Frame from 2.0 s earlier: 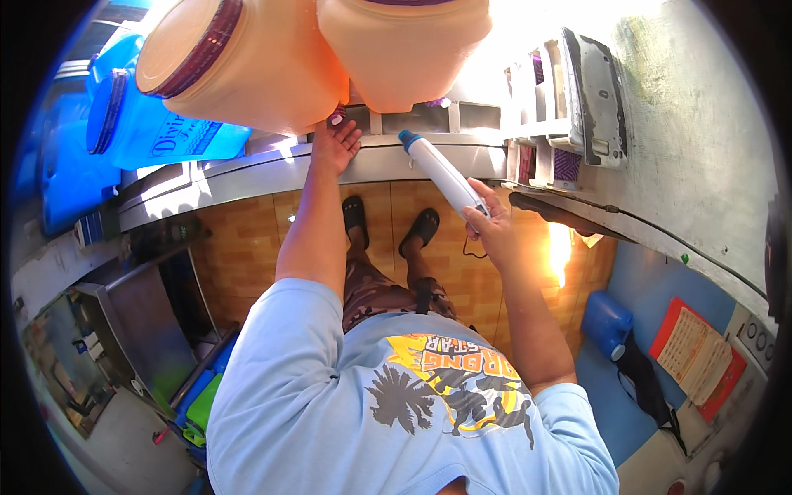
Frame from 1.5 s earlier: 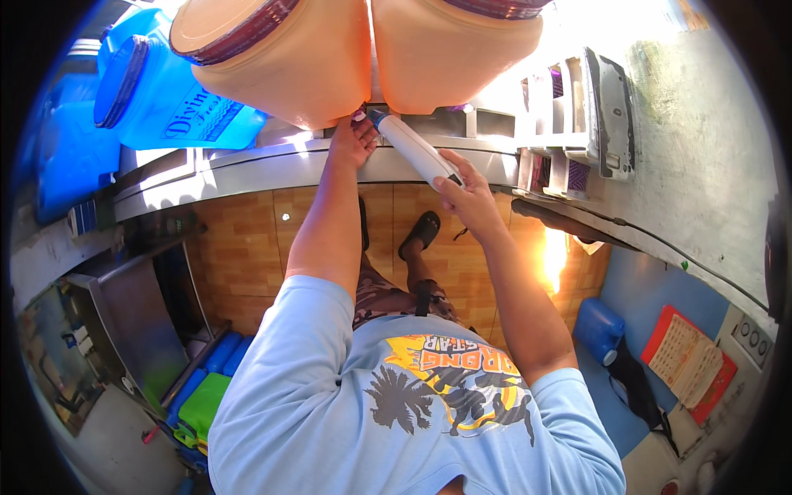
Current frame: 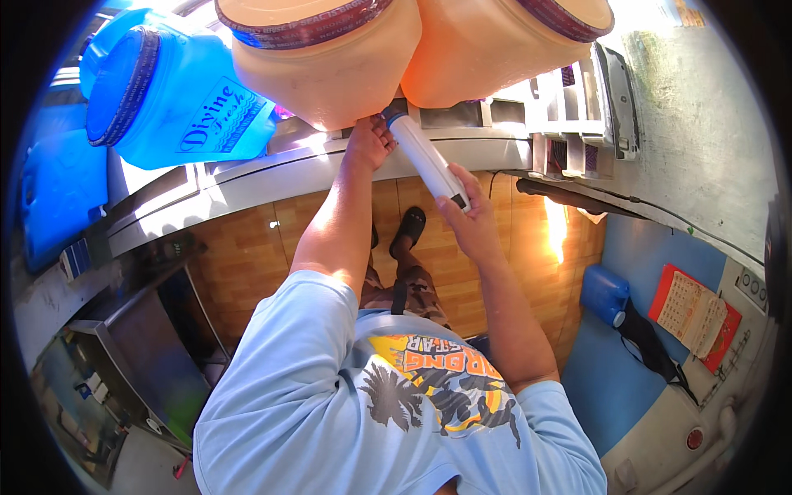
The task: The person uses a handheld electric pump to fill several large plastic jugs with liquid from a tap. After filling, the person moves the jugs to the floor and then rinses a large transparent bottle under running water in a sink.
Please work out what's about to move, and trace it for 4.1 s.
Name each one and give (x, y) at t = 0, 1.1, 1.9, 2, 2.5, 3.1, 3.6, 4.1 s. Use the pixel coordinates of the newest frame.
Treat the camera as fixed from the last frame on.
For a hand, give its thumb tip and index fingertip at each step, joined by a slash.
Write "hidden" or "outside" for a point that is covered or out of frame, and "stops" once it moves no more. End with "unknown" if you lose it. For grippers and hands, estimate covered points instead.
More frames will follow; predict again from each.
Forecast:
white heat gun with blue nozzle: (427, 158) (434, 143) (377, 181) (372, 177) (362, 191) (306, 175) (274, 163) (275, 173)
blue plastic water jug: (179, 99) (179, 99) (179, 99) (179, 99) (150, 106) (146, 112) stops
left hand: (366, 106)/(383, 113) (339, 139)/(329, 127) (307, 146)/(291, 128) (302, 148)/(280, 120) (239, 139)/(244, 147) (232, 142)/(250, 137) (233, 137)/(245, 136) (232, 137)/(240, 139)
right hand: (441, 200)/(452, 167) (455, 167)/(450, 146) (372, 225)/(391, 194) (363, 219)/(387, 190) (353, 234)/(376, 209) (315, 219)/(328, 183) (288, 201)/(293, 165) (294, 204)/(297, 173)

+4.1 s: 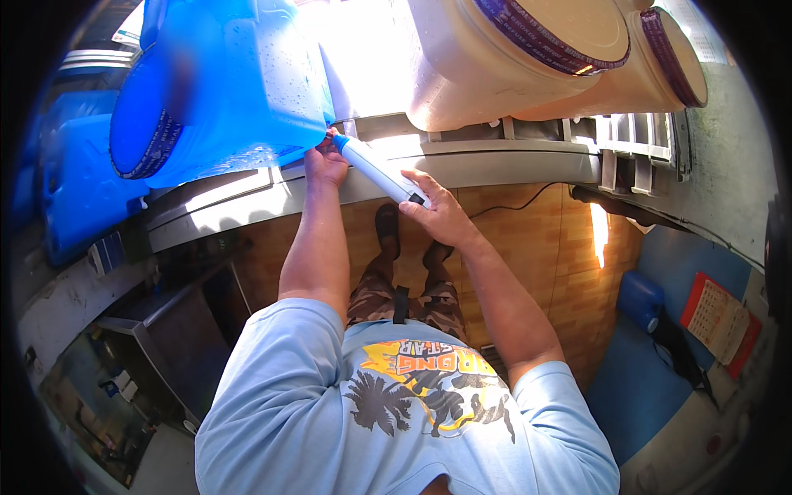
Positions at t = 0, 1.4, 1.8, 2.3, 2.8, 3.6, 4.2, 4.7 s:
white heat gun with blue nozzle: (379, 171) (378, 177) (370, 186) (345, 192) (363, 191) (719, 260) (702, 131) hidden
blue plastic water jug: (223, 93) (228, 93) (231, 89) (231, 89) (229, 82) (236, 67) (253, 58) (273, 46)
left hand: (309, 129)/(318, 132) (316, 128)/(331, 128) (318, 161)/(321, 160) (153, 172)/(141, 154) (180, 161)/(113, 122) (155, 149)/(135, 90) outside outside
right hand: (402, 205)/(401, 173) (393, 213)/(398, 182) (388, 222)/(395, 187) (359, 233)/(365, 199) (383, 216)/(382, 193) (663, 266)/(669, 230) (679, 158)/(681, 156) unknown

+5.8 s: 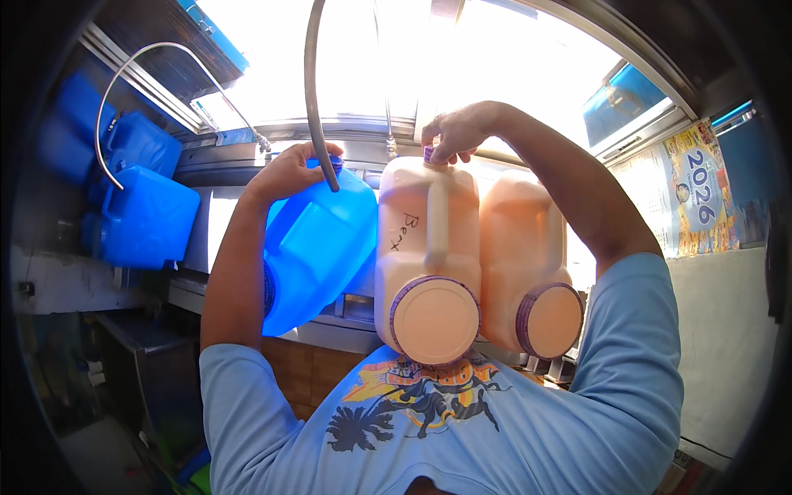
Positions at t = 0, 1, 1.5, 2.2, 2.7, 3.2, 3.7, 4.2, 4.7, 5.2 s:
blue plastic water jug: (317, 245) (320, 246) (319, 247) (313, 244) (308, 254) (311, 257) (313, 260) stops
beige plastic water jug: (526, 262) (526, 262) (526, 262) (526, 262) (518, 274) (520, 279) (519, 278) (515, 301) stops
left hand: (342, 182)/(338, 157) (345, 174)/(340, 158) (345, 173)/(336, 148) (408, 279)/(373, 221) (269, 313)/(216, 263) (289, 328)/(222, 285) (301, 340)/(233, 299) (438, 340)/(383, 268) (449, 346)/(386, 265) (452, 353)/(387, 272)
right hand: (417, 159)/(435, 155) (426, 157)/(439, 151) (460, 142)/(456, 130) (534, 180)/(549, 187) (552, 187)/(548, 173) (543, 186)/(552, 186) (541, 192)/(553, 194) (525, 200)/(540, 169) (432, 314)/(412, 256) (429, 311)/(446, 262)

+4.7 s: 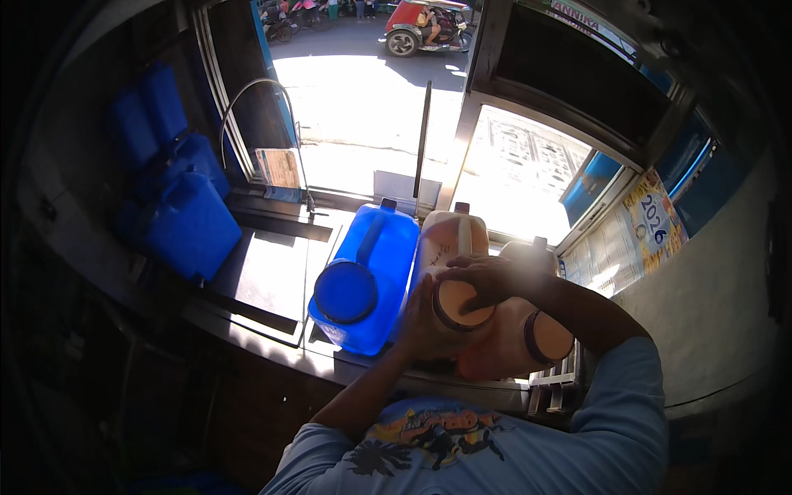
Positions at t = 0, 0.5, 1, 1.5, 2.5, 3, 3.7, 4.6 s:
beige plastic water jug: (520, 322) (520, 322) (520, 322) (537, 336) (548, 315) (551, 314) (550, 314) (536, 329)
left hand: (471, 336)/(426, 275) (475, 336)/(428, 275) (478, 334)/(428, 274) (479, 339)/(446, 286) (546, 357)/(527, 312) (546, 354)/(522, 309) (550, 359)/(528, 321) (545, 362)/(523, 323)
right hand: (460, 304)/(446, 265) (458, 303)/(468, 273) (488, 311)/(494, 278) (534, 343)/(535, 298) (519, 338)/(537, 297) (545, 346)/(529, 308) (555, 361)/(524, 318) (539, 336)/(544, 303)

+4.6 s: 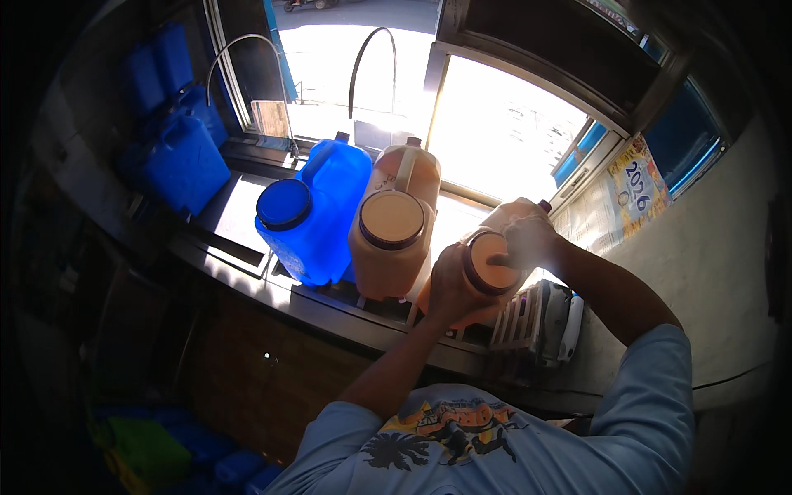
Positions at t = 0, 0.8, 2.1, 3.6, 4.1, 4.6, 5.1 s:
blue plastic water jug: (316, 210) (316, 210) (316, 210) outside outside outside outside
beige plastic water jug: (396, 220) (396, 220) (425, 232) (252, 451) outside outside outside
beige plastic water jug: (489, 262) (485, 259) (501, 204) (195, 314) outside outside outside
left hand: (495, 299)/(469, 247) (486, 295)/(451, 243) (460, 165)/(462, 203) outside outside outside outside
right hand: (486, 263)/(499, 233) (495, 259)/(503, 235) (455, 193)/(474, 174) (251, 383)/(233, 372) outside outside outside

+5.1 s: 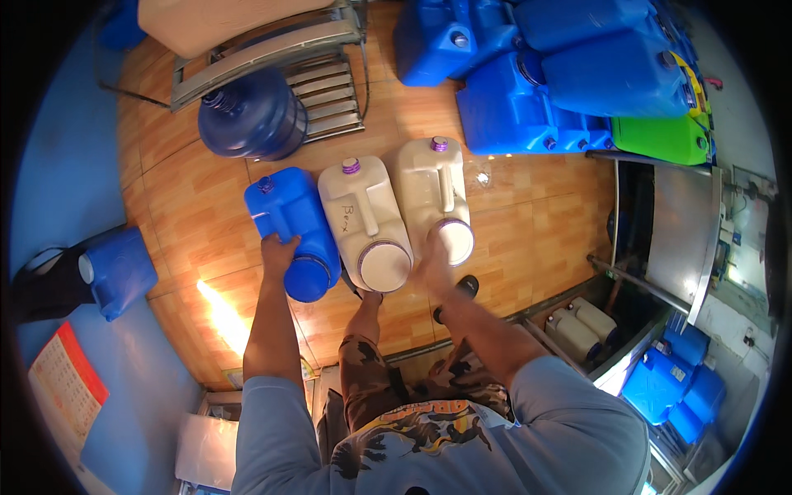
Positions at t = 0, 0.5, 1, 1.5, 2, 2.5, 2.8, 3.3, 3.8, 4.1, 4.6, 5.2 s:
blue plastic water jug: (292, 230) (294, 211) (354, 234) hidden hidden hidden hidden hidden hidden hidden hidden hidden
large clear bottle with yellow label: hidden hidden (711, 203) (711, 203) (711, 203) (711, 203) (715, 207) (707, 204) (701, 195) (704, 192) (716, 211) (730, 214)
yellow and green sponge: hidden hidden hidden hidden (693, 269) (664, 265) (647, 263) (714, 202) (711, 196) (709, 197) (716, 216) (712, 232)
left hand: (298, 236)/(287, 238) (289, 230)/(269, 222) (439, 299)/(415, 284) (670, 201)/(669, 188) (711, 182)/(701, 173) (710, 181)/(705, 180) (718, 183)/(707, 179) (702, 208)/(709, 196) (705, 203)/(701, 195) (703, 207)/(709, 195) (719, 204)/(720, 195) (734, 195)/(733, 188)
right hand: (397, 259)/(410, 221) (395, 274)/(394, 241) (590, 359)/(592, 351) (629, 318)/(623, 316) (696, 280)/(696, 276) (655, 257)/(652, 259) (652, 257)/(649, 256) (717, 206)/(719, 205) (713, 196)/(714, 195) (712, 197)/(710, 201) (719, 214)/(715, 214) (717, 228)/(713, 225)

